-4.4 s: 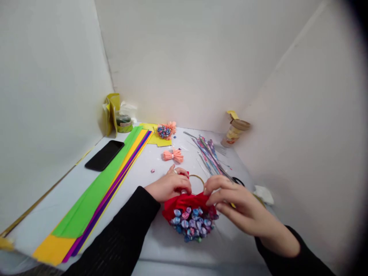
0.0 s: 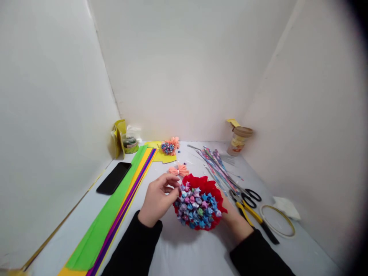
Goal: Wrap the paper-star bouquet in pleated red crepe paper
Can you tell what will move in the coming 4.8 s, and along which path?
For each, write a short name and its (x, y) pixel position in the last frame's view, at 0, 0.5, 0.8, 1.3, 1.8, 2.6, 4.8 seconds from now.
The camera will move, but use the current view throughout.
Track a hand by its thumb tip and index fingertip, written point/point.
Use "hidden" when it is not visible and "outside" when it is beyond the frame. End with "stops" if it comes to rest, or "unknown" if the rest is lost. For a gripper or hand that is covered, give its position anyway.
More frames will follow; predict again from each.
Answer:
paper-star bouquet in red crepe paper: (198, 203) (193, 215) (193, 215) (191, 216) (194, 213) (192, 211) (201, 184)
left hand: (179, 188)/(177, 181) (184, 188)/(184, 185) (177, 188)/(177, 186) (183, 195)/(190, 192) (189, 209)/(197, 203) (192, 200)/(192, 192) (192, 189)/(193, 188)
right hand: (202, 189)/(199, 191) (194, 198)/(189, 201) (194, 202)/(188, 207) (193, 206)/(184, 203) (194, 203)/(186, 199) (195, 201)/(188, 197) (200, 188)/(195, 184)

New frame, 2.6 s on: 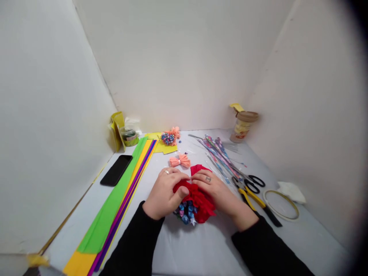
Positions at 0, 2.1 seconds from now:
paper-star bouquet in red crepe paper: (192, 199) (201, 172)
left hand: (191, 189)/(192, 180) (192, 178)/(193, 177)
right hand: (195, 190)/(188, 185) (200, 177)/(195, 172)

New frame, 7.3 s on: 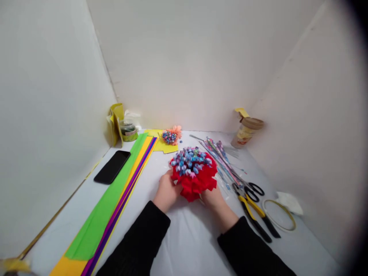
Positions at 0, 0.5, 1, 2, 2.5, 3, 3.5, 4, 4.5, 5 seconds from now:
paper-star bouquet in red crepe paper: (193, 171) (194, 184) (193, 175) (197, 167) (182, 171) (178, 165) (191, 170) (190, 168) (179, 167) (173, 164)
left hand: (187, 179)/(188, 173) (180, 170)/(181, 172) (185, 175)/(183, 175) (186, 175)/(188, 175) (180, 178)/(180, 175) (183, 176)/(178, 165) (188, 179)/(188, 175) (186, 176)/(185, 178) (179, 169)/(185, 171) (172, 166)/(180, 167)
right hand: (191, 181)/(191, 175) (201, 178)/(198, 173) (194, 181)/(192, 177) (199, 171)/(199, 175) (194, 190)/(187, 190) (202, 183)/(205, 175) (209, 178)/(207, 176) (200, 178)/(201, 175) (202, 181)/(201, 172) (197, 189)/(192, 191)

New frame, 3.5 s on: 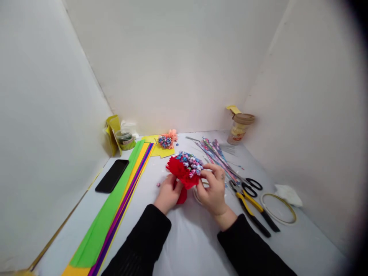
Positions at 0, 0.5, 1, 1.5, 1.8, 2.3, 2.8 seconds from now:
paper-star bouquet in red crepe paper: (184, 172) (183, 170) (173, 170) (167, 168) (173, 169) (168, 165) (179, 170)
left hand: (182, 180)/(183, 177) (181, 178)/(180, 180) (173, 172)/(179, 174) (167, 170)/(175, 169) (173, 174)/(179, 173) (167, 171)/(173, 172) (177, 175)/(180, 177)
right hand: (200, 178)/(198, 176) (192, 179)/(192, 176) (194, 182)/(191, 173) (189, 190)/(184, 192) (182, 181)/(184, 186) (182, 190)/(185, 194) (195, 171)/(195, 173)

